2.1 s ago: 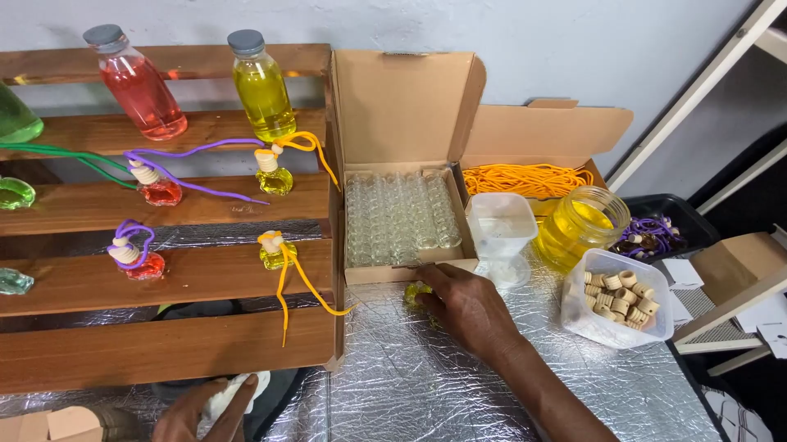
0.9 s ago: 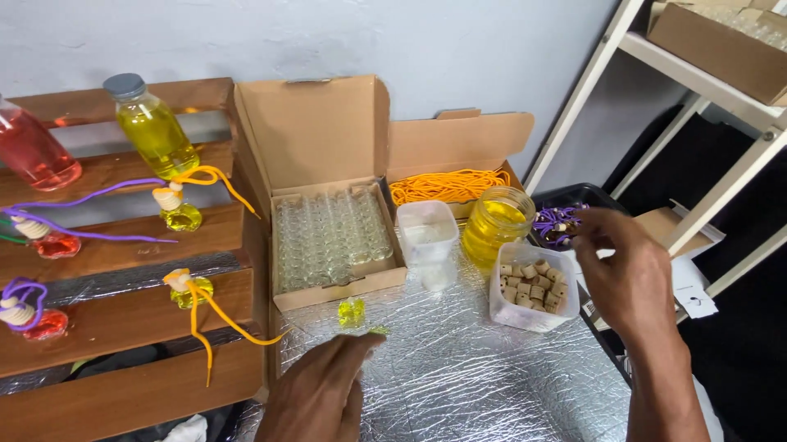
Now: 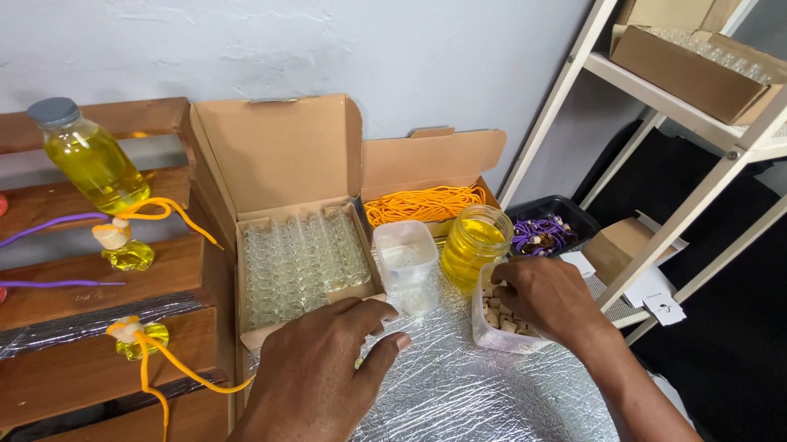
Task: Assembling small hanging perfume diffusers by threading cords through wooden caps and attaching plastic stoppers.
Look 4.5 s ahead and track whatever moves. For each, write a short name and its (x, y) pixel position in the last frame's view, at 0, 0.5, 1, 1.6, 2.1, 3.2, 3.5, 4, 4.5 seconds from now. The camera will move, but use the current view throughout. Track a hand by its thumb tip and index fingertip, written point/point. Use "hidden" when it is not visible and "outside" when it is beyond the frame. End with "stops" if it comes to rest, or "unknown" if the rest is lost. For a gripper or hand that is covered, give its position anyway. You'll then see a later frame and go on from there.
left hand: (400, 338)/(397, 321) (398, 337)/(391, 321) (402, 336)/(390, 330) (400, 337)/(392, 319) (388, 336)/(378, 313) (379, 333)/(372, 309) (381, 340)/(368, 320) (390, 346)/(366, 339) (390, 341)/(374, 330)
right hand: (500, 286)/(495, 284) (492, 300)/(480, 291) (484, 303)/(479, 295) (494, 339)/(483, 339) (471, 399)/(467, 377) (485, 294)/(491, 294) (490, 290)/(497, 290) (490, 298)/(489, 294) (494, 296)/(490, 285)

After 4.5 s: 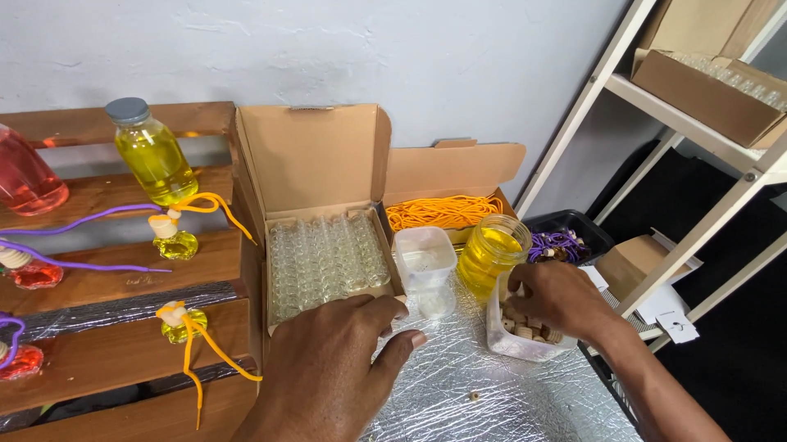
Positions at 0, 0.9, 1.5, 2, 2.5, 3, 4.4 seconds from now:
ribbed wooden cap: (521, 291) (357, 247) (337, 238) (347, 242) (353, 229) (431, 256) (373, 423)
orange cord: hidden hidden hidden hidden (434, 123) (445, 125) outside
left hand: (418, 336)/(401, 326) (358, 264)/(358, 237) (338, 253)/(339, 234) (348, 259)/(353, 239) (359, 247)/(357, 208) (439, 270)/(445, 246) (377, 439)/(382, 403)
right hand: (511, 302)/(507, 292) (447, 185)/(440, 189) (417, 202)/(413, 202) (415, 204)/(413, 202) (442, 128)/(446, 134) (449, 129)/(453, 148) (414, 427)/(407, 439)

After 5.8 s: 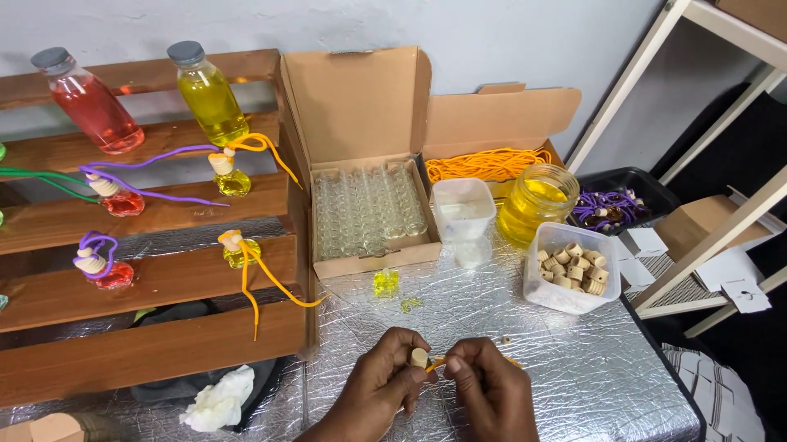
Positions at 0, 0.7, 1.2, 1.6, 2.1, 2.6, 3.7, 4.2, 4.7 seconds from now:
ribbed wooden cap: (419, 359) (419, 360) (420, 361) (421, 361) (422, 365) (424, 369) (430, 361) (435, 366) (521, 327)
orange cord: (439, 363) (487, 349) (485, 347) (484, 346) (466, 337) (453, 335) (460, 326) (457, 325) (483, 334)
left hand: (424, 370)/(425, 356) (427, 369)/(425, 361) (428, 371)/(425, 362) (430, 371)/(424, 363) (436, 382)/(427, 362) (437, 380)/(426, 367) (423, 367)/(424, 364) (418, 369)/(417, 370) (399, 357)/(398, 360)
right hand: (450, 361)/(445, 368) (440, 369)/(440, 374) (439, 368)/(439, 372) (438, 368)/(438, 375) (434, 368)/(425, 365) (433, 373)/(433, 366) (430, 373)/(434, 349) (429, 375)/(432, 364) (516, 335)/(520, 332)

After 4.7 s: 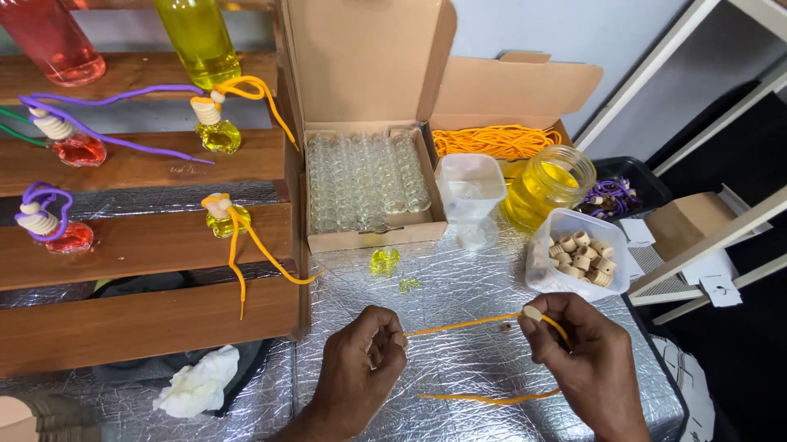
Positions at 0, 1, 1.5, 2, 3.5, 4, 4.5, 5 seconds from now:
ribbed wooden cap: (530, 314) (558, 293) (489, 324) (438, 193) (447, 217) (439, 207) (427, 201) (428, 227)
orange cord: (492, 320) (509, 315) (513, 324) (479, 186) (455, 263) (417, 280) (444, 237) (466, 267)
left hand: (401, 340)/(399, 344) (387, 402)/(393, 397) (478, 371)/(461, 317) (449, 200)/(448, 208) (464, 227)/(462, 224) (452, 219)/(446, 216) (440, 210)/(437, 216) (438, 234)/(434, 232)
right hand: (525, 323)/(529, 320) (554, 303)/(554, 301) (486, 341)/(481, 316) (452, 212)/(452, 164) (471, 235)/(433, 202) (420, 270)/(392, 241) (442, 255)/(417, 260) (496, 299)/(502, 319)

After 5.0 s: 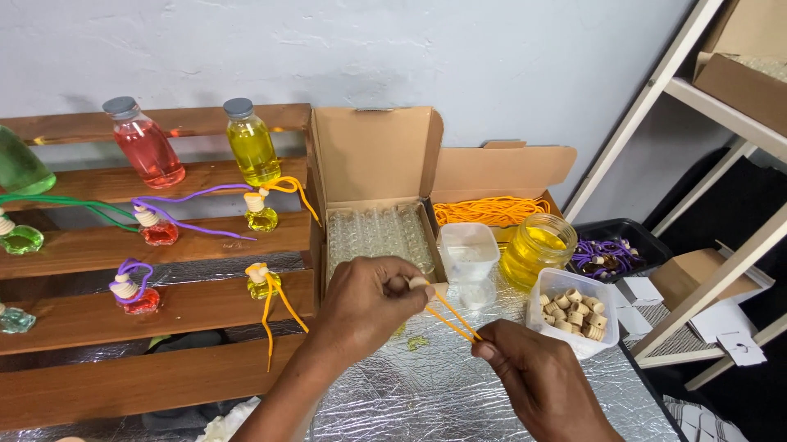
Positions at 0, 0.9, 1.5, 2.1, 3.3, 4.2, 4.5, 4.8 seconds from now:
ribbed wooden cap: (419, 286) hidden hidden outside stops
orange cord: (453, 319) (472, 412) (466, 409) (460, 406) (459, 405) (453, 431) (453, 437) outside
left hand: (427, 292)/(425, 290) (453, 431)/outside (472, 415)/(469, 426) (468, 402)/(472, 413) (463, 404)/(464, 416) (457, 395)/(459, 387) (461, 402)/(462, 385) (464, 407)/(466, 397)
right hand: (478, 347)/(487, 366) (489, 399)/(494, 402) (465, 400)/(471, 401) (468, 401)/(482, 380) (464, 385)/(467, 366) (465, 401)/(457, 386) (461, 406)/(454, 396) (457, 412)/(451, 411)

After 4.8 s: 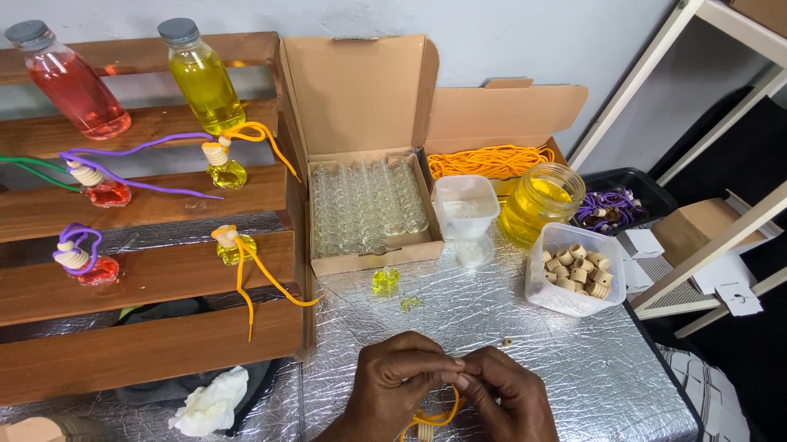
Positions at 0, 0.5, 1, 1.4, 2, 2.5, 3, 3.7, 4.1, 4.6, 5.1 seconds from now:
ribbed wooden cap: (425, 431) (435, 434) (452, 432) (466, 430) (491, 427) (519, 409) (519, 409) (519, 409) hidden hidden hidden
orange cord: (448, 413) (456, 377) (432, 346) (457, 359) (511, 434) (566, 376) (532, 419) (566, 400) (530, 391) (477, 370) (468, 370)
small wooden bead: (507, 341) (507, 341) (507, 341) hidden hidden hidden hidden hidden (465, 359) (444, 347) (441, 349)
left hand: (459, 373)/(461, 364) (438, 348)/(438, 353) (387, 272)/(390, 282) (457, 323)/(467, 326) (509, 335)/(515, 341) (531, 363)/(538, 337) (518, 341)/(521, 347) (501, 343)/(512, 355) (466, 365)/(475, 352) (446, 358)/(447, 341) (443, 357)/(441, 344)
right hand: (451, 378)/(445, 376) (455, 387)/(439, 380) (459, 403)/(449, 422) (490, 393)/(489, 307) (511, 352)/(507, 348) (539, 360)/(533, 348) (517, 360)/(519, 339) (556, 354)/(553, 352) (501, 377)/(495, 376) (454, 362)/(449, 359) (448, 363)/(443, 356)

